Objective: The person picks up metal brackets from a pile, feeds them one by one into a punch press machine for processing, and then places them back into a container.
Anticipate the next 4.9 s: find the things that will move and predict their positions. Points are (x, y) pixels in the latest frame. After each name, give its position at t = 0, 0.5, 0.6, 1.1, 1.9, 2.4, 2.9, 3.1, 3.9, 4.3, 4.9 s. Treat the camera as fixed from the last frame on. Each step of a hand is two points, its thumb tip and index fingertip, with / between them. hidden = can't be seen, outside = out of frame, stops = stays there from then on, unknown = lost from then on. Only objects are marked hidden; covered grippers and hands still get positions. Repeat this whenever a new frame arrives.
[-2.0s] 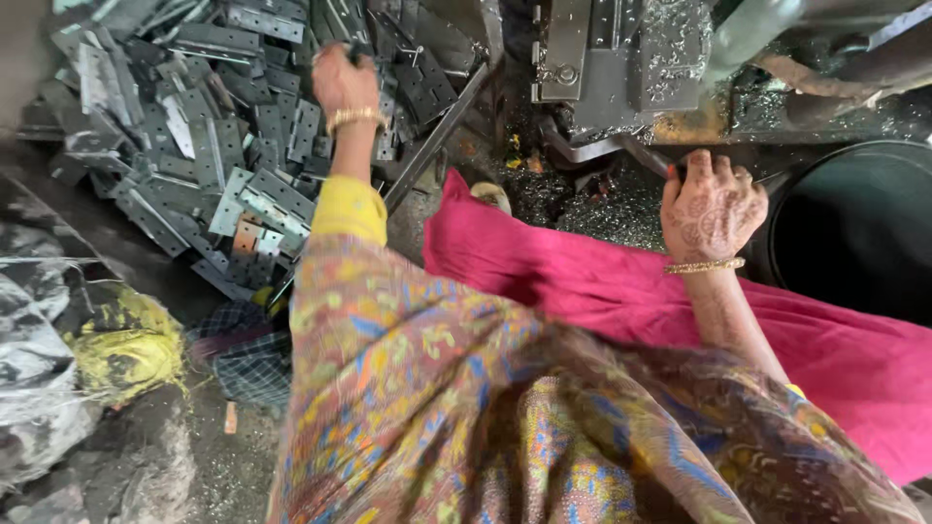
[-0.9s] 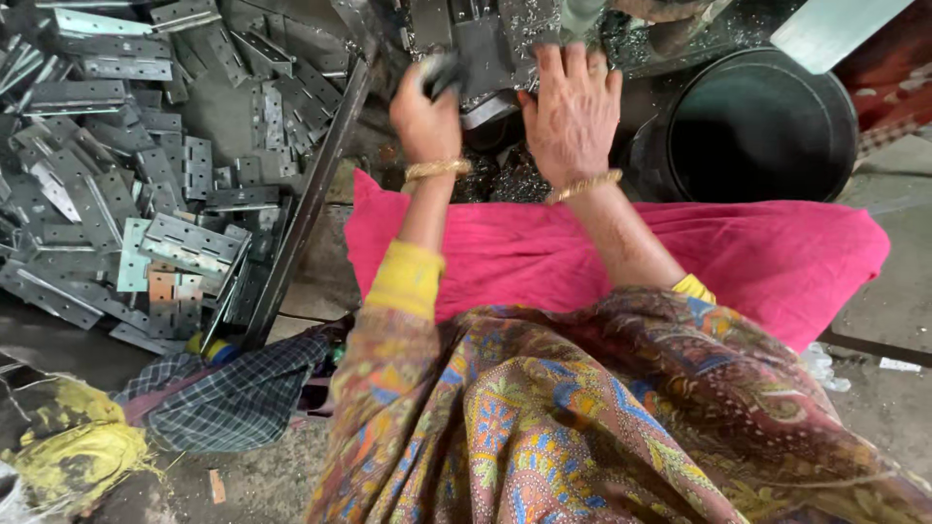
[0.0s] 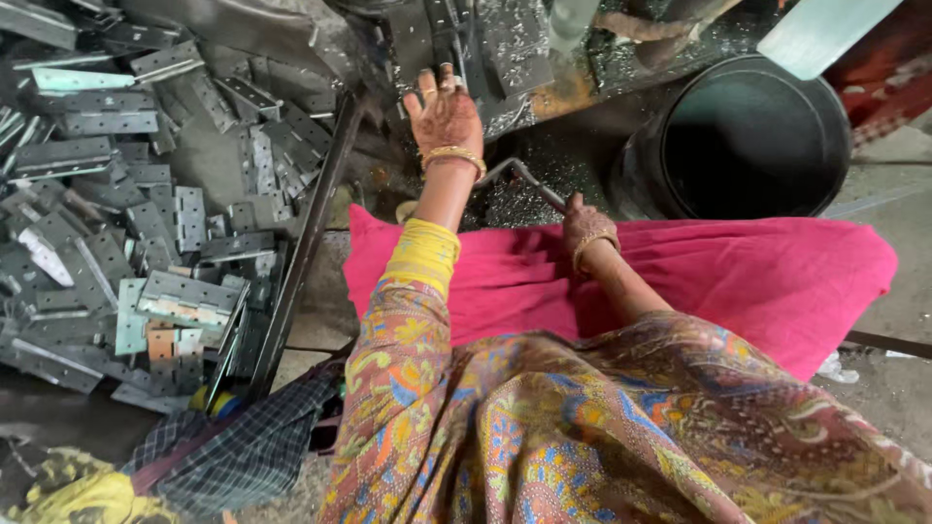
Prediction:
steel hinge bracket: (466, 51) (448, 37) (440, 34) (452, 16) (459, 28) (472, 74) (435, 47) (447, 71) (447, 41) (438, 41) hidden
left hand: (460, 104)/(455, 90) (442, 78)/(437, 62) (442, 79)/(436, 62) (444, 70)/(443, 30) (448, 81)/(444, 54) (482, 131)/(459, 98) (462, 109)/(451, 96) (458, 131)/(452, 121) (447, 108)/(446, 100) (445, 101)/(440, 84) (461, 76)/(444, 43)
right hand: (573, 213)/(577, 206) (570, 201)/(575, 191) (563, 206)/(570, 195) (563, 197)/(572, 184) (557, 192)/(563, 184) (561, 191)/(564, 178) (554, 200)/(557, 187) (550, 188)/(555, 180) (559, 205)/(564, 196) (560, 217)/(564, 194) (570, 215)/(572, 202)

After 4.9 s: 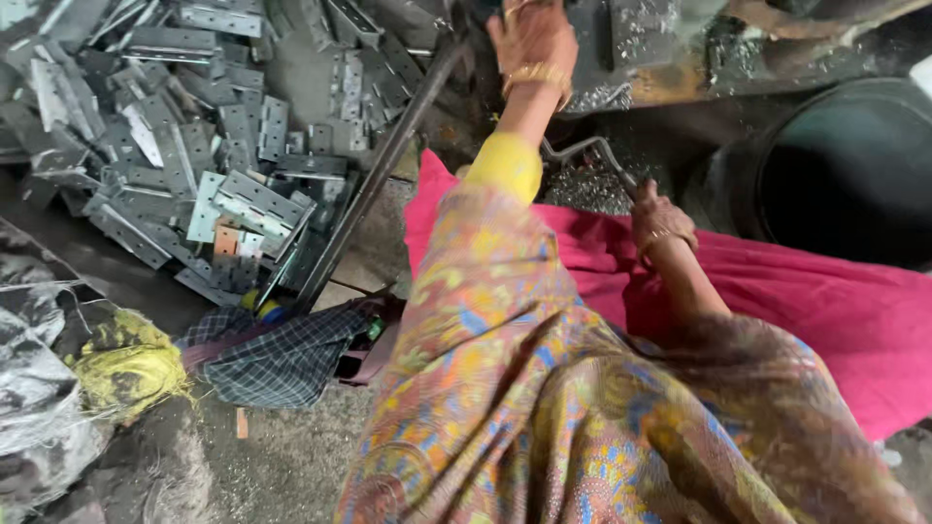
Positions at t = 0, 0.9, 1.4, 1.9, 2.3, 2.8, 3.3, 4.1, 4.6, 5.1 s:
steel hinge bracket: hidden (409, 54) (556, 36) (564, 19) (561, 8) outside outside outside (566, 18) (559, 19)
left hand: (573, 32)/outside (388, 66)/(387, 34) (562, 89)/(553, 63) (558, 82)/(552, 65) (551, 79)/(544, 59) (549, 35)/(543, 23) (553, 37)/(556, 15) (583, 30)/(573, 20) (565, 56)/(555, 42) (550, 76)/(547, 68)
right hand: (647, 205)/(652, 192) (637, 169)/(656, 157) (633, 175)/(641, 170) (638, 185)/(648, 176) (641, 191)/(646, 185) (642, 189)/(651, 179) (636, 198)/(646, 185) (642, 179)/(649, 155) (646, 192)/(653, 167) (633, 203)/(637, 185)

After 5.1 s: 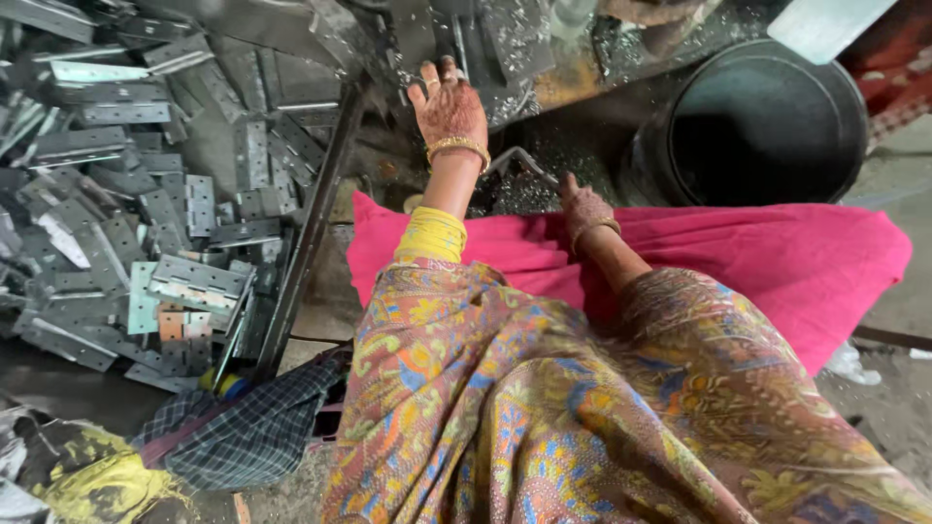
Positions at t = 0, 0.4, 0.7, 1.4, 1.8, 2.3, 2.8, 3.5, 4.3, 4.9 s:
steel hinge bracket: (460, 38) (454, 20) (456, 24) hidden hidden hidden hidden hidden hidden hidden
steel hinge bracket: hidden hidden hidden hidden (292, 63) (348, 91) (472, 67) (461, 36) (455, 24) (455, 25)
left hand: (463, 92)/(460, 84) (462, 74)/(459, 63) (457, 73)/(452, 61) (449, 76)/(442, 38) (322, 112)/(321, 65) (340, 119)/(325, 91) (481, 117)/(474, 107) (468, 93)/(462, 82) (453, 43)/(449, 32) (481, 52)/(458, 40)
right hand: (569, 195)/(570, 178) (570, 193)/(572, 182) (572, 189)/(574, 179) (575, 221)/(578, 188) (582, 209)/(586, 189) (580, 197)/(584, 186) (568, 176)/(580, 165) (574, 202)/(580, 190) (577, 208)/(583, 193) (558, 154)/(562, 148)

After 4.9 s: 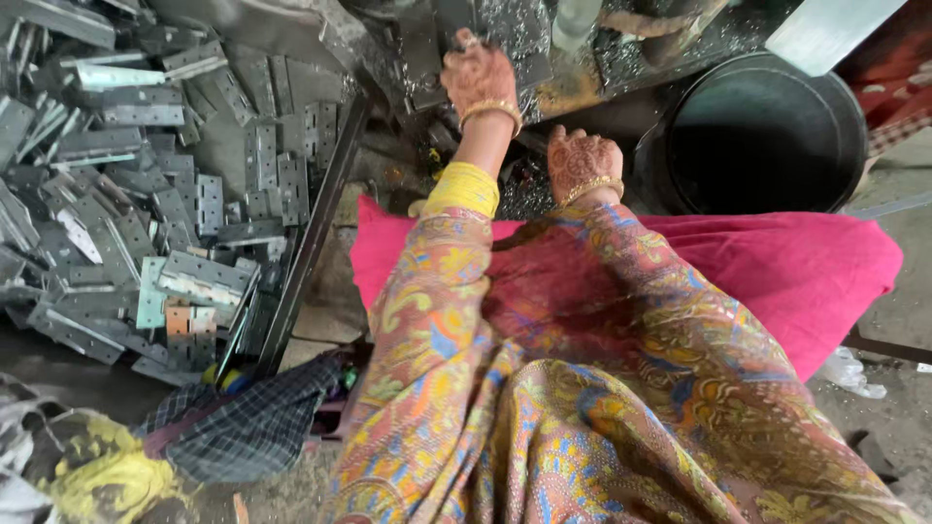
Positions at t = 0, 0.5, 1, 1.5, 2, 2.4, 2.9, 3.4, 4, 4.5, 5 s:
bent metal press lever: (527, 140) (520, 154) (520, 161) (523, 150) (513, 128) (503, 103) (558, 79) (567, 98) (528, 148) (526, 153) (526, 132)
steel hinge bracket: hidden hidden hidden hidden hidden hidden hidden (328, 105) (463, 50) (468, 23) (465, 15)
left hand: (488, 51)/(466, 39) (477, 87)/(471, 93) (471, 85)/(464, 83) (466, 82)/(461, 60) (553, 110)/(545, 91) (861, 361)/(837, 328) (742, 223)/(732, 203) (336, 118)/(339, 122) (486, 96)/(476, 85) (475, 77)/(464, 65) (476, 80)/(466, 67)
right hand: (561, 153)/(565, 147) (567, 181)/(573, 176) (576, 189)/(583, 184) (571, 207)/(582, 189) (569, 202)/(577, 191) (555, 148)/(564, 113) (619, 124)/(627, 112) (622, 142)/(635, 126) (561, 168)/(562, 149) (576, 191)/(581, 176) (577, 167)/(582, 155)

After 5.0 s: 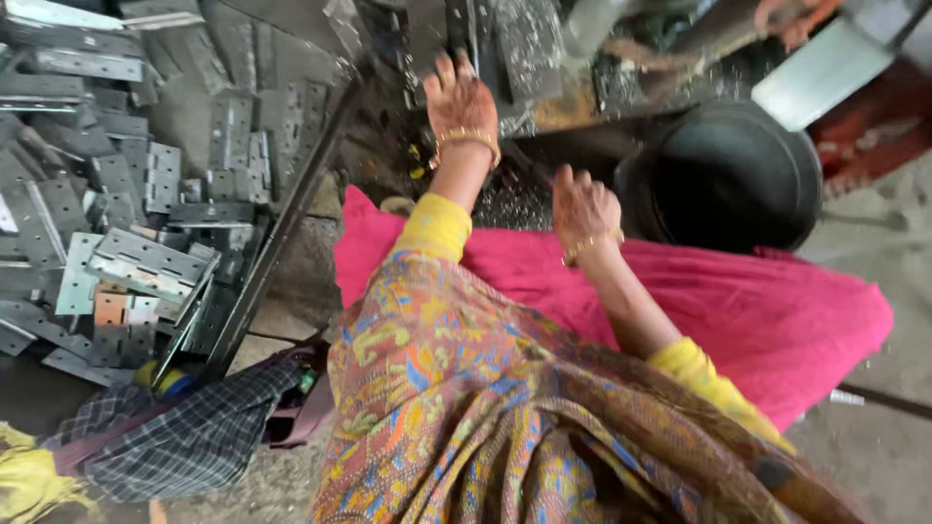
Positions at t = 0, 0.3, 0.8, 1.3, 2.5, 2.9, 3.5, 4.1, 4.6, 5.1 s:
steel hinge bracket: (469, 32) (472, 19) (465, 20) (467, 5) (479, 60) (481, 37) (466, 39) (463, 28) (466, 26) hidden
left hand: (474, 97)/(465, 83) (464, 77)/(463, 54) (461, 75)/(459, 42) (458, 61)/(459, 44) (478, 112)/(467, 108) (481, 97)/(471, 86) (468, 101)/(464, 100) (462, 67)/(456, 43) (468, 93)/(465, 71) (440, 57)/(438, 34)
right hand: (566, 194)/(571, 183) (561, 220)/(565, 207) (569, 222)/(573, 207) (554, 205)/(561, 197) (558, 176)/(565, 170) (562, 196)/(567, 188) (559, 208)/(563, 194) (555, 208)/(561, 200) (554, 217)/(564, 207) (553, 218)/(558, 209)

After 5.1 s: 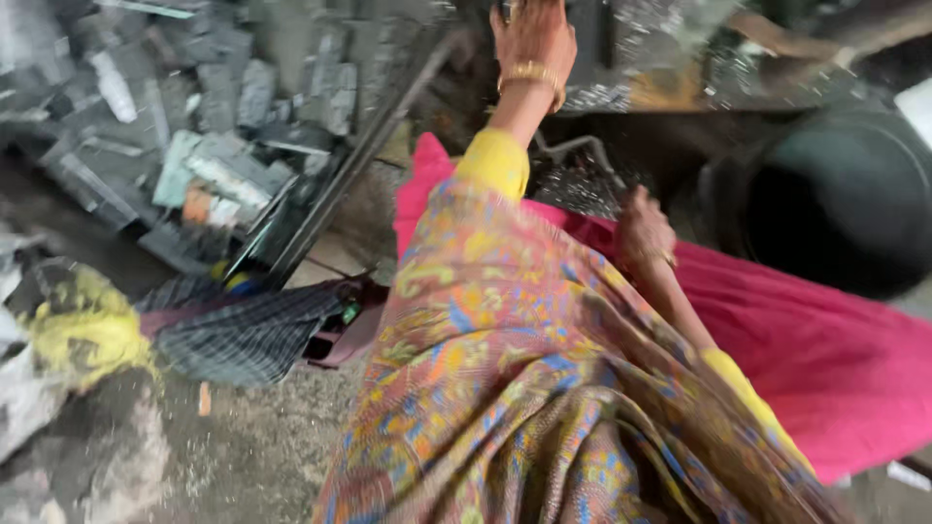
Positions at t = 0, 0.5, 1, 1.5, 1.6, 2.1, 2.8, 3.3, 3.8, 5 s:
bent metal press lever: (593, 141) (603, 140) (610, 136) (624, 132) (632, 127) (614, 124) (617, 134) stops
steel hinge bracket: hidden (333, 46) (415, 24) (610, 41) (609, 14) outside outside outside outside (606, 17)
left hand: (550, 13)/outside (364, 64)/(334, 39) (394, 26)/(389, 12) (601, 80)/(593, 79) (607, 60)/(598, 51) (590, 45)/(586, 31) (588, 30)/(594, 9) (600, 13)/outside (626, 25)/outside (606, 80)/(588, 42)
right hand: (628, 207)/(635, 198) (638, 208)/(654, 189) (643, 195)/(653, 182) (657, 180)/(670, 166) (666, 164)/(673, 159) (656, 191)/(665, 186) (659, 186)/(664, 180) (655, 187)/(665, 177) (657, 187)/(669, 175) (662, 175)/(668, 162)

